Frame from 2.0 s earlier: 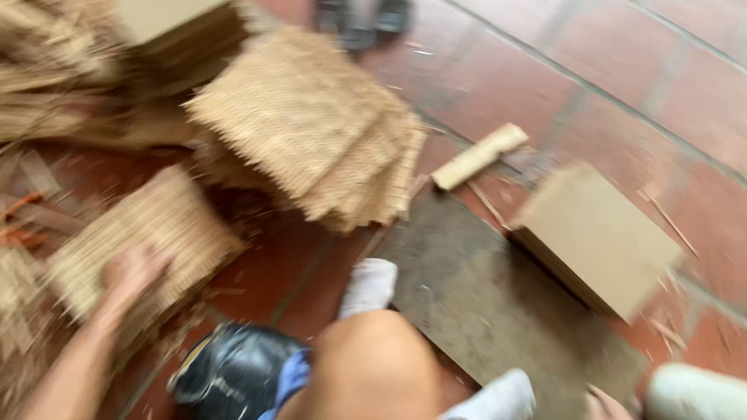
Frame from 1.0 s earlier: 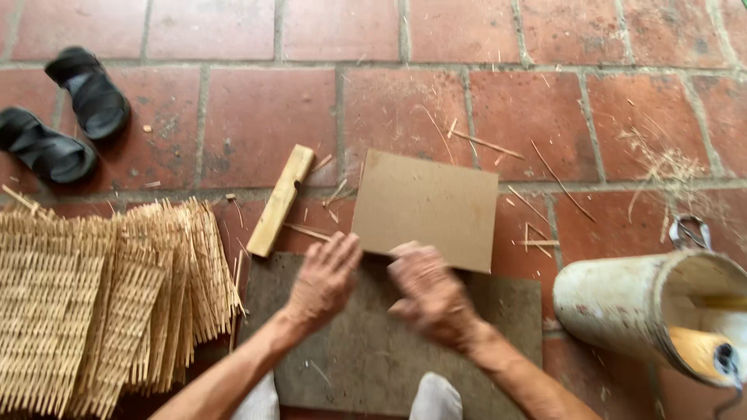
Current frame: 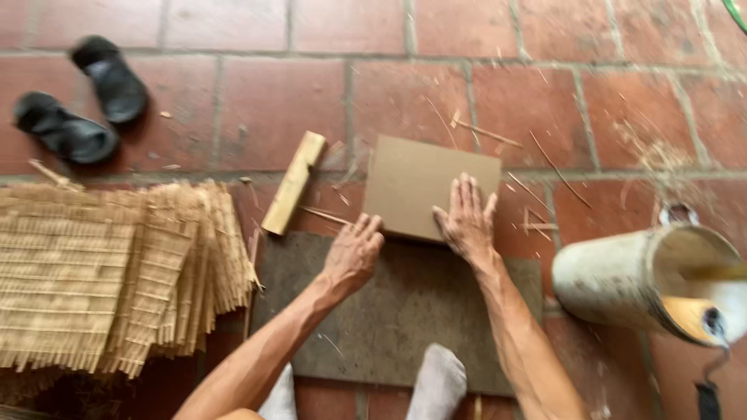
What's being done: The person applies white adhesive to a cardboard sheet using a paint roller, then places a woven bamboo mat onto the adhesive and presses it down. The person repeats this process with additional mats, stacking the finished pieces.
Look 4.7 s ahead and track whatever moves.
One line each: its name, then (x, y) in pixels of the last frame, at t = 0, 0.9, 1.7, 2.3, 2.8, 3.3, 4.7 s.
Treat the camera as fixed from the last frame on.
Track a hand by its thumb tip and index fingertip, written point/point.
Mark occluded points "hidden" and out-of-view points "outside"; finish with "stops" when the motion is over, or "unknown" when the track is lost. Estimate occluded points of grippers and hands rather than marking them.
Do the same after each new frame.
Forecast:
woven bamboo mat: (56, 294) (56, 294) (56, 294) (56, 294) (56, 294) outside (361, 303)
flat bamboo stick tool: (477, 408) (477, 408) (477, 408) hidden hidden hidden (533, 386)
left hand: (371, 249)/(376, 242) (401, 214)/(391, 175) (374, 232)/(361, 210) (345, 299)/(340, 290) (29, 336)/(36, 338) outside (387, 365)/(390, 318)
right hand: (433, 208)/(458, 177) (452, 237)/(462, 216) (488, 254)/(500, 239) (459, 274)/(462, 272) unknown

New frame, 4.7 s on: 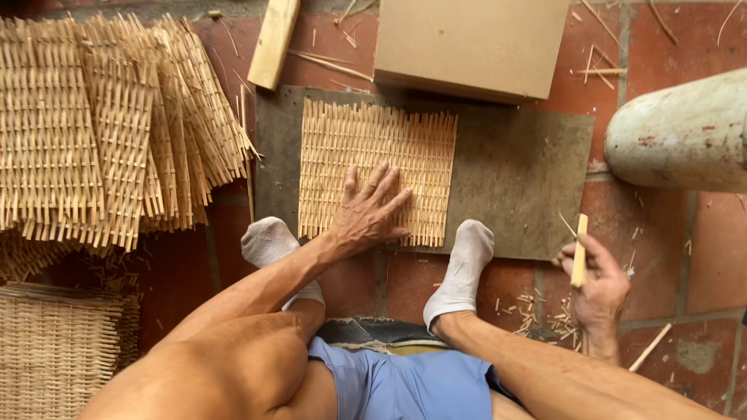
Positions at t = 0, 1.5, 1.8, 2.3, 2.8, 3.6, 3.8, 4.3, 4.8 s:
woven bamboo mat: (377, 173) (383, 181) (386, 177) (390, 173) (392, 171) (396, 170) (396, 171) (385, 173) (385, 176)
flat bamboo stick tool: (579, 251) (426, 132) (421, 135) (407, 127) (376, 125) (353, 120) (376, 117) (438, 131) (412, 131)
left hand: (408, 237)/(411, 188) (421, 232)/(421, 183) (423, 231)/(422, 180) (423, 227)/(424, 179) (400, 226)/(399, 173) (400, 223)/(396, 173) (400, 224)/(398, 173) (397, 227)/(397, 177) (393, 229)/(393, 179)
right hand: (566, 260)/(571, 239) (420, 130)/(413, 124) (414, 129)/(405, 125) (403, 123)/(395, 120) (369, 121)/(365, 117) (346, 117)/(340, 119) (376, 113)/(370, 111) (430, 125)/(425, 121) (405, 123)/(398, 124)

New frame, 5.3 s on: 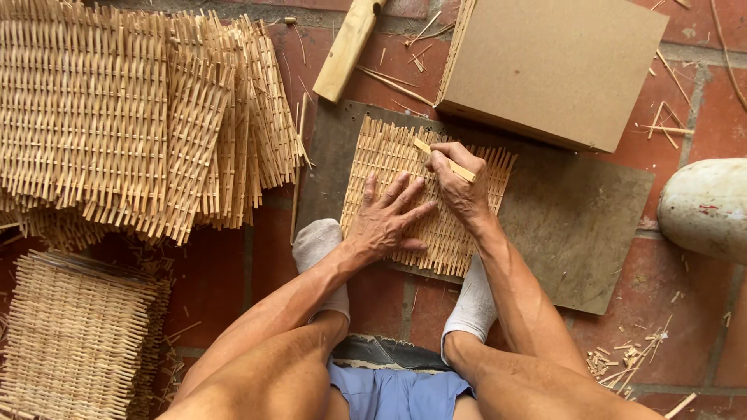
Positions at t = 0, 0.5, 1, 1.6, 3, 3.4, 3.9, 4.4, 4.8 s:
flat bamboo stick tool: (445, 160) (440, 258) (433, 260) (414, 251) (481, 292) (482, 291) (488, 292) stops
left hand: (426, 252)/(433, 202) (384, 213)/(397, 183) (385, 213)/(400, 184) (387, 211)/(400, 183) (437, 229)/(458, 211) stops
right hand: (439, 151)/(433, 147) (427, 256)/(425, 255) (420, 258)/(418, 258) (398, 250)/(401, 252) (466, 285)/(468, 284) (465, 286)/(467, 287) (475, 286)/(475, 286) (472, 284)/(473, 283) (476, 277)/(477, 280)

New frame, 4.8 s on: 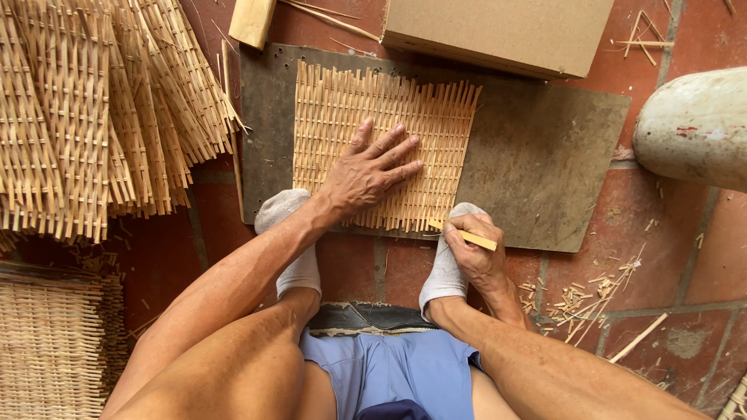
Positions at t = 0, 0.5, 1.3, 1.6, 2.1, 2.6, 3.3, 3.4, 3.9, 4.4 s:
woven bamboo mat: (383, 148) (384, 148) (384, 146) (388, 145) (388, 146) (389, 144) (391, 142) stops
flat bamboo stick tool: (462, 234) (441, 231) (445, 226) (420, 222) (417, 220) (405, 219) (406, 215) (407, 213) (398, 212) (392, 209)
left hand: (407, 184)/(423, 163) (405, 182)/(424, 162) (402, 174)/(416, 150) (384, 175)/(396, 140) (385, 173)/(397, 139) (388, 170)/(399, 136) (386, 182)/(398, 137) stops
right hand: (448, 226)/(449, 229) (429, 228)/(430, 227) (425, 219)/(428, 221) (403, 220)/(405, 222) (400, 218)/(400, 220) (388, 218)/(391, 219) (389, 213)/(389, 212) (392, 210)/(392, 209) (378, 214)/(381, 212) (372, 209)/(375, 210)

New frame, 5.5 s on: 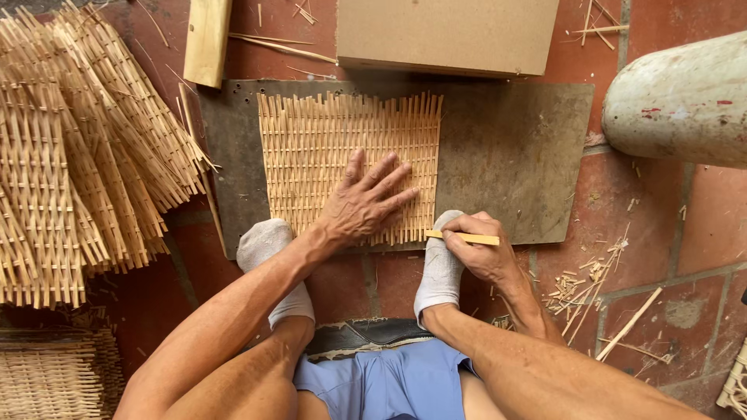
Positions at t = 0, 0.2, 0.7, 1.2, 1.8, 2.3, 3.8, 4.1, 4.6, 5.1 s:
flat bamboo stick tool: (462, 237) (452, 238) (468, 160) (395, 120) (398, 119) (418, 137) (510, 263) stops
left hand: (404, 216)/(419, 185) (401, 217)/(415, 187) (399, 214)/(412, 183) (399, 210)/(412, 179) (401, 207)/(414, 177) (398, 207)/(408, 168) (383, 215)/(394, 185) (384, 223)/(394, 188) (383, 233)/(394, 189) (381, 234)/(394, 191)
right hand: (447, 236)/(445, 233) (438, 238)/(436, 235) (455, 150)/(455, 144) (387, 117)/(382, 109) (383, 112)/(378, 106) (407, 132)/(407, 133) outside outside outside outside

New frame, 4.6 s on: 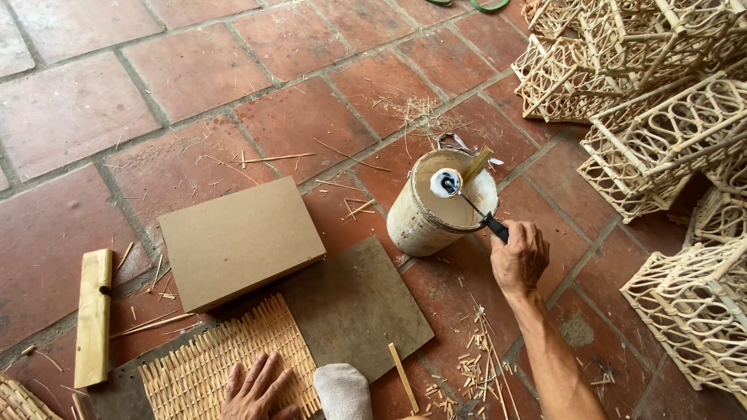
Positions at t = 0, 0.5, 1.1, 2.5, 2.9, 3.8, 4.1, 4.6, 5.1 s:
paint roller with black handle: (469, 204) (481, 202) (479, 210) (243, 211) (258, 199) (235, 258) (210, 232) (226, 211) (311, 212)
left hand: (300, 409)/(289, 365) (299, 411)/(290, 366) (301, 406)/(290, 363) (314, 387)/(302, 352) (312, 388)/(301, 352) (309, 382)/(301, 350) stops
right hand: (494, 236)/(505, 227) (499, 236)/(505, 232) (509, 229)/(500, 238) (287, 202)/(283, 195) (294, 192)/(287, 181) (254, 283)/(272, 283) (227, 257)/(245, 270) (260, 222)/(274, 214) (345, 223)/(350, 217)

